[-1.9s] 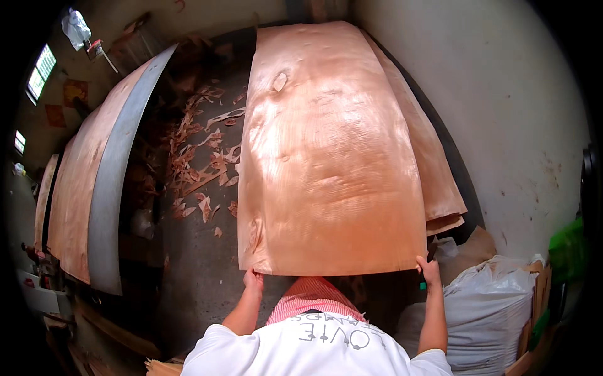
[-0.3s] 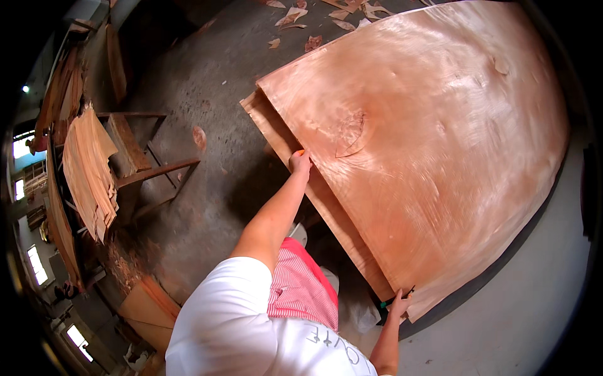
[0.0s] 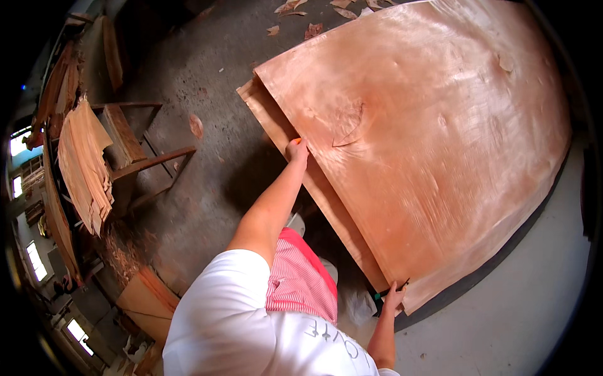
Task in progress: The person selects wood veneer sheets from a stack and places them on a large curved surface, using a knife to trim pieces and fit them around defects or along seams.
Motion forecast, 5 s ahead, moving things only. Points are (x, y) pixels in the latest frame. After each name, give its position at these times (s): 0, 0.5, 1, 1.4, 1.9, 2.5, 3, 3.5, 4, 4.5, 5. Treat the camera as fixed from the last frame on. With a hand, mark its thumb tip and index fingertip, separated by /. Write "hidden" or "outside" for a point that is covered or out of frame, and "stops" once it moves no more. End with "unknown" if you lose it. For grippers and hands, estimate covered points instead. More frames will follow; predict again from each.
large veneer sheet with leaf-shaped patches: (433, 118) (434, 131) (432, 138) (428, 139) (430, 128) (394, 154) (416, 162) (459, 174) (462, 166) (464, 174) (463, 181)
long black rod with green cap: (379, 295) (378, 294) (376, 293) (377, 292) hidden hidden hidden hidden (384, 317) (465, 289) (458, 244)
black utility knife: (402, 286) (400, 286) (397, 285) (397, 286) (398, 285) (390, 277) (384, 263) (383, 266) (360, 316) (358, 339) (392, 286)
cracked veneer scrap: (348, 123) (351, 120) (298, 108) hidden hidden hidden hidden hidden hidden hidden hidden
left hand: (304, 136)/(304, 140) (348, 139)/(345, 121) (288, 126)/(291, 126) (267, 150)/(249, 137) (292, 95)/(277, 77) (315, 174)/(316, 176) (343, 182)/(339, 188) (339, 172)/(338, 178) (333, 182)/(337, 182) (337, 179)/(335, 182) (341, 186)/(340, 191)
right hand: (395, 281)/(403, 286) (393, 281)/(400, 285) (391, 281)/(398, 286) (393, 279)/(398, 284) (393, 279)/(399, 284) (384, 273)/(391, 279) (380, 265)/(384, 268) (380, 267)/(386, 270) (363, 312)/(361, 315) (361, 332)/(360, 335) (394, 283)/(383, 283)

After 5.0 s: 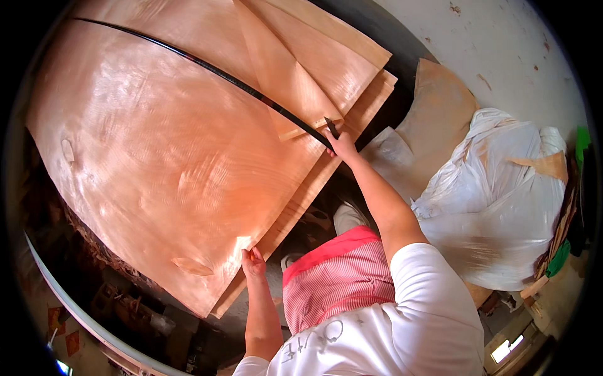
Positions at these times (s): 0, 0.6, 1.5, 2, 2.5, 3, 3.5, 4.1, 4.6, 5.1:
large veneer sheet with leaf-shaped patches: (160, 132) (163, 144) (158, 146) (51, 207) stops
long black rod with green cap: (221, 73) (241, 92) (228, 90) (222, 83) (222, 83) (196, 71) (125, 115) (152, 243) (132, 277) (133, 316)
black utility knife: (332, 129) (327, 132) (338, 150) (351, 126) (370, 126) (329, 159) (311, 223) (337, 284) (303, 299) (222, 347)
left hand: (241, 249)/(246, 247) (245, 245)/(248, 240) (250, 251)/(254, 253) (275, 236)/(251, 225) (276, 234)/(252, 223) (276, 234)/(254, 223) (248, 274)/(243, 267) (276, 327)/(274, 324) (263, 340)/(260, 335) (252, 357)/(252, 354)
right hand: (325, 130)/(330, 148) (320, 133)/(323, 142) (334, 147)/(338, 148) (355, 108)/(347, 111) (384, 106)/(379, 101) (324, 164)/(329, 155) (310, 229)/(310, 214) (341, 292)/(343, 279) (311, 305)/(309, 294) (224, 350)/(222, 346)

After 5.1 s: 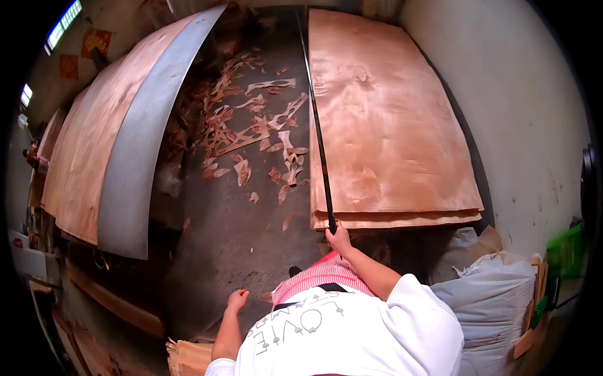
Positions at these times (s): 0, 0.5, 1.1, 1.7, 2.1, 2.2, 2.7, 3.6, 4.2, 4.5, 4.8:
long black rod with green cap: (318, 127) (212, 109) (152, 101) (144, 106) (144, 110) (144, 111) (142, 115) (131, 119) (114, 137) stops
black utility knife: (333, 226) (243, 175) (173, 164) (152, 163) (152, 165) (150, 167) (145, 169) (127, 173) (132, 177) (135, 166) (127, 157)
large veneer sheet with dark knots: (108, 118) (108, 118) (108, 118) (108, 118) (90, 167) (94, 167) (92, 168) (102, 167) (143, 155) stops
left hand: (248, 293)/(245, 293) (222, 272)/(222, 274) (142, 233)/(145, 232) (102, 235)/(94, 240) (91, 239)/(92, 248) (93, 241)/(94, 250) (90, 243)/(89, 247) (134, 233)/(140, 241) (119, 217)/(121, 219) (112, 215)/(111, 217) (115, 203)/(105, 205)
right hand: (327, 230)/(330, 226) (235, 180)/(240, 179) (165, 157)/(168, 160) (146, 160)/(150, 162) (147, 163)/(151, 165) (145, 164)/(149, 166) (141, 167)/(144, 169) (123, 171)/(125, 174) (134, 177)/(129, 177) (135, 165)/(132, 167) (127, 158)/(125, 154)

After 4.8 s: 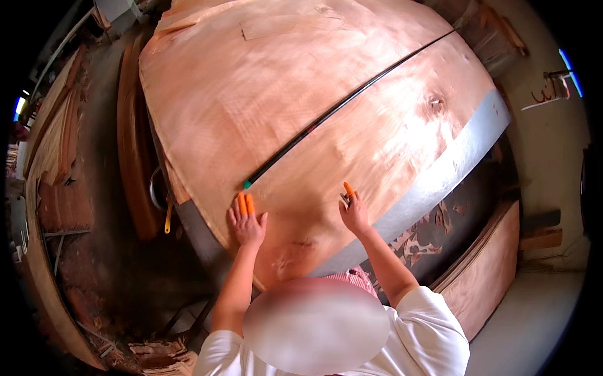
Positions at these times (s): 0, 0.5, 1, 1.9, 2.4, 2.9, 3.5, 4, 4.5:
long black rod with green cap: (351, 96) (362, 86) (374, 83) (357, 104) (359, 92) (350, 99) stops
black utility knife: (345, 200) (360, 137) (303, 46) (355, 78) (372, 193) (345, 253) (362, 208) (351, 235) (329, 213)
narrow veneer strip: (287, 28) (287, 28) (287, 28) (322, 69) (353, 183) (339, 241) (339, 252) (308, 275) (292, 253)
left hand: (264, 213)/(249, 196) (275, 161)/(259, 148) (281, 163)/(269, 149) (283, 160)/(271, 146) (283, 158)/(273, 155) (304, 259)/(295, 253) (305, 266)/(302, 265) (268, 279)/(262, 280) (256, 257)/(250, 253)
right hand: (343, 202)/(346, 188) (364, 139)/(354, 135) (304, 46)/(302, 35) (352, 79)/(346, 75) (370, 194)/(366, 184) (345, 256)/(342, 237) (359, 209)/(355, 205) (345, 240)/(344, 236) (323, 218)/(325, 213)

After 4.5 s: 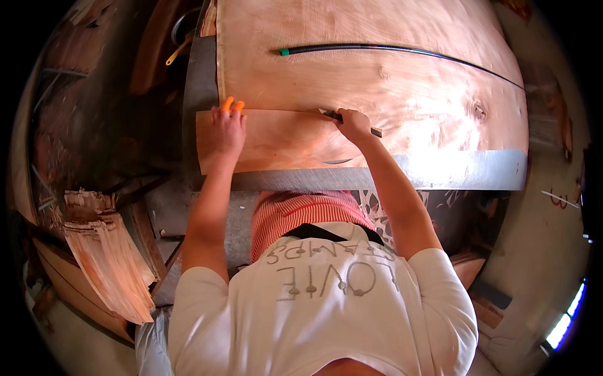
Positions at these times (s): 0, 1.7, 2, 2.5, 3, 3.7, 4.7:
black utility knife: (343, 119) (283, 144) (321, 139) (317, 115) (273, 109) (318, 123) (346, 131)
left hand: (245, 117)/(242, 109) (257, 123)/(245, 109) (262, 123)/(247, 109) (261, 124)/(246, 109) (262, 123)/(245, 109) (275, 128)/(271, 111) (276, 128)/(272, 112)
right hand: (335, 121)/(339, 118) (296, 156)/(276, 136) (337, 141)/(313, 135) (336, 112)/(308, 114) (295, 105)/(274, 107) (333, 132)/(313, 120) (348, 139)/(354, 128)

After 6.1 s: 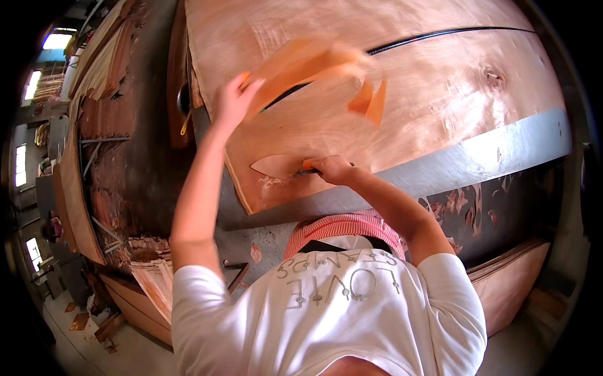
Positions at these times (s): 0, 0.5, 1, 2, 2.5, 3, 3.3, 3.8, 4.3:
black utility knife: (311, 170) (319, 157) (406, 161) hidden hidden hidden (580, 169) (547, 133) (476, 154)
narrow veneer strip: (306, 64) outside stops
white strip of tape: hidden hidden hidden hidden hidden hidden (581, 167) (554, 146) (484, 183)
left hand: (266, 83)/(257, 84) (277, 159)/(274, 148) (316, 191)/(308, 167) (309, 195)/(294, 168) (324, 188)/(299, 164) (321, 188)/(302, 169) (328, 182)/(304, 167) (332, 183)/(304, 171) (331, 186)/(306, 171)
right hand: (321, 169)/(309, 166) (320, 165)/(312, 158) (400, 154)/(396, 147) unknown

